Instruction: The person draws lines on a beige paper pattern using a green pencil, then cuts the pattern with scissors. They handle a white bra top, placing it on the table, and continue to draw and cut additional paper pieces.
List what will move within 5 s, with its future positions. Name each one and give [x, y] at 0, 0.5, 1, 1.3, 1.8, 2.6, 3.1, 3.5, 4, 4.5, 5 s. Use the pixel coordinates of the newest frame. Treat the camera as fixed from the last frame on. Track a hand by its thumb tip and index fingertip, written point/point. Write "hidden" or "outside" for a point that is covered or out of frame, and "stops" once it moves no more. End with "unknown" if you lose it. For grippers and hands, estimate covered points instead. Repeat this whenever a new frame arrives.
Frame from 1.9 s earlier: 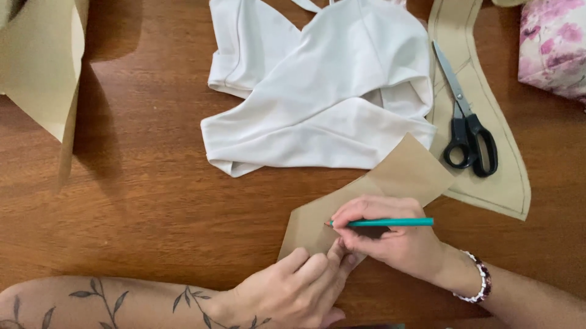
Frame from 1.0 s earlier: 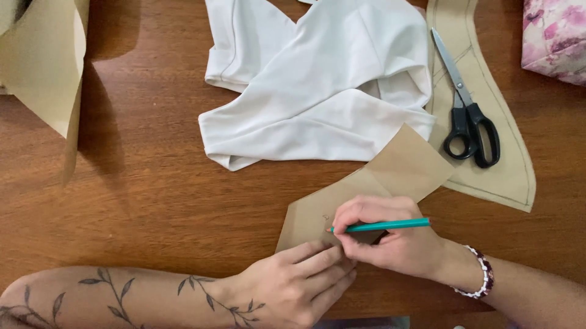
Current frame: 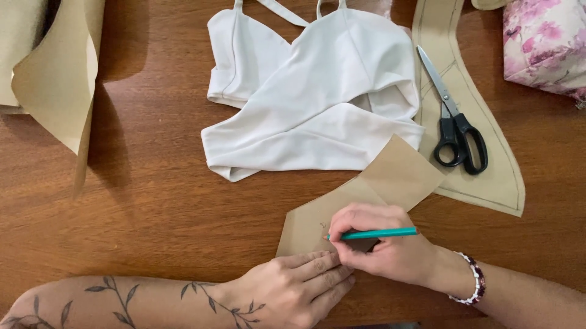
green pencil: [372, 234] [372, 238] [374, 242] [374, 239] [387, 239] [372, 242] [375, 240] [377, 239] [384, 231] stops
right hand: [334, 242]/[336, 243] [334, 243]/[335, 243] [336, 246]/[336, 247] [335, 245]/[336, 245] [338, 245]/[340, 245] [332, 244]/[332, 247] [334, 245]/[338, 247] [337, 242]/[341, 246] [344, 238]/[347, 239] stops

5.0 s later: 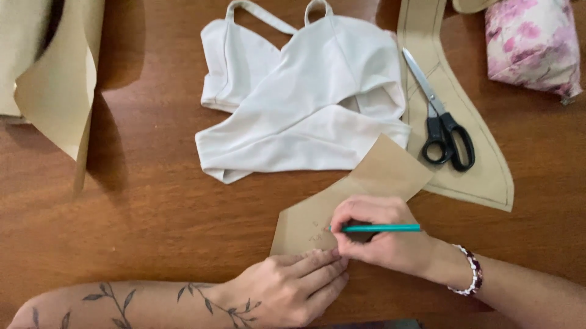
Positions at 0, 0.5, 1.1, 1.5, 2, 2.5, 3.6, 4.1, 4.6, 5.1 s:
green pencil: [373, 228] [372, 225] [378, 221] [383, 223] [385, 220] [382, 222] [391, 215] [389, 212] stops
right hand: [335, 233]/[337, 234] [336, 228]/[339, 231] [338, 225]/[340, 228] [341, 230]/[346, 234] [341, 224]/[343, 226] [346, 221]/[348, 224] [348, 214]/[351, 218] [349, 212]/[351, 216] [353, 213]/[356, 216] [354, 210]/[357, 214]

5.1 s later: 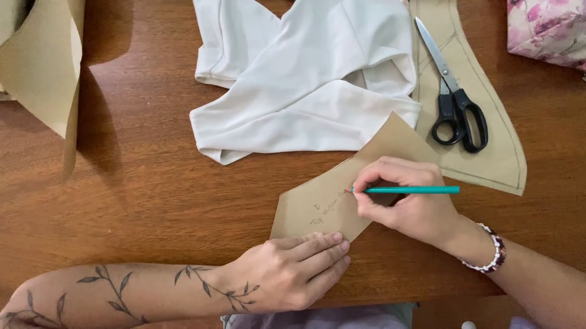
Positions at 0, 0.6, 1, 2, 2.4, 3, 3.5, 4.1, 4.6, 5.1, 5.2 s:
green pencil: [403, 190] [407, 189] [412, 191] [519, 90] [539, 86] stops
black-handled scissors: [453, 90] [453, 90] [453, 90] [453, 90] [453, 98] [570, 40] [406, 106] [413, 130] [373, 178] [371, 174] [371, 173]
angular beige paper pattern piece: [349, 175] [352, 179] [353, 179] [331, 189] [305, 190] [388, 137] [338, 150] [295, 75] [273, 56] [277, 56] [278, 56]
left hand: [332, 267]/[345, 258] [332, 268]/[346, 258] [333, 269]/[346, 259] [318, 249]/[340, 227] [304, 221]/[334, 191] [310, 172]/[317, 186] [315, 149]/[292, 80] [312, 161]/[324, 102] [313, 172]/[298, 71] [312, 167]/[303, 72] [313, 168]/[305, 74]
right hand: [358, 193]/[361, 197] [362, 192]/[365, 195] [364, 191]/[367, 195] [496, 106]/[512, 105] [455, 133]/[474, 121] [561, 112]/outside [378, 161]/[379, 148] [398, 222]/[392, 200] [396, 274]/[381, 225] [386, 263]/[386, 225] [386, 262]/[386, 226]

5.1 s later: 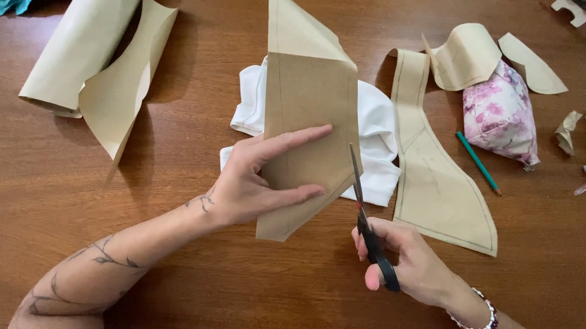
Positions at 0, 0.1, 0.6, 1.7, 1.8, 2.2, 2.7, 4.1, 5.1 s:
angular beige paper pattern piece: [309, 117] [310, 118] [310, 118] [313, 120] [312, 120] [311, 119] [310, 118] [322, 142] [320, 139]
left hand: [321, 192]/[324, 128] [321, 193]/[325, 130] [320, 192]/[324, 131] [322, 195]/[327, 133] [322, 195]/[326, 133] [323, 193]/[325, 131] [323, 192]/[324, 130] [328, 207]/[336, 143] [329, 207]/[336, 143]
right hand: [369, 281]/[370, 258] [369, 280]/[370, 259] [365, 278]/[371, 260] [374, 280]/[371, 263] [374, 280]/[372, 262] [365, 273]/[376, 263] [357, 267]/[375, 264] [377, 281]/[367, 269] [381, 280]/[367, 268]

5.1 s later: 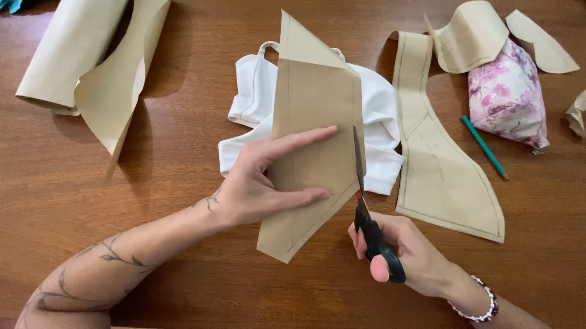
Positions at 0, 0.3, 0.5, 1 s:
right hand: [381, 269]/[368, 257] [375, 266]/[370, 257] [372, 266]/[372, 257] [370, 261]/[371, 256]

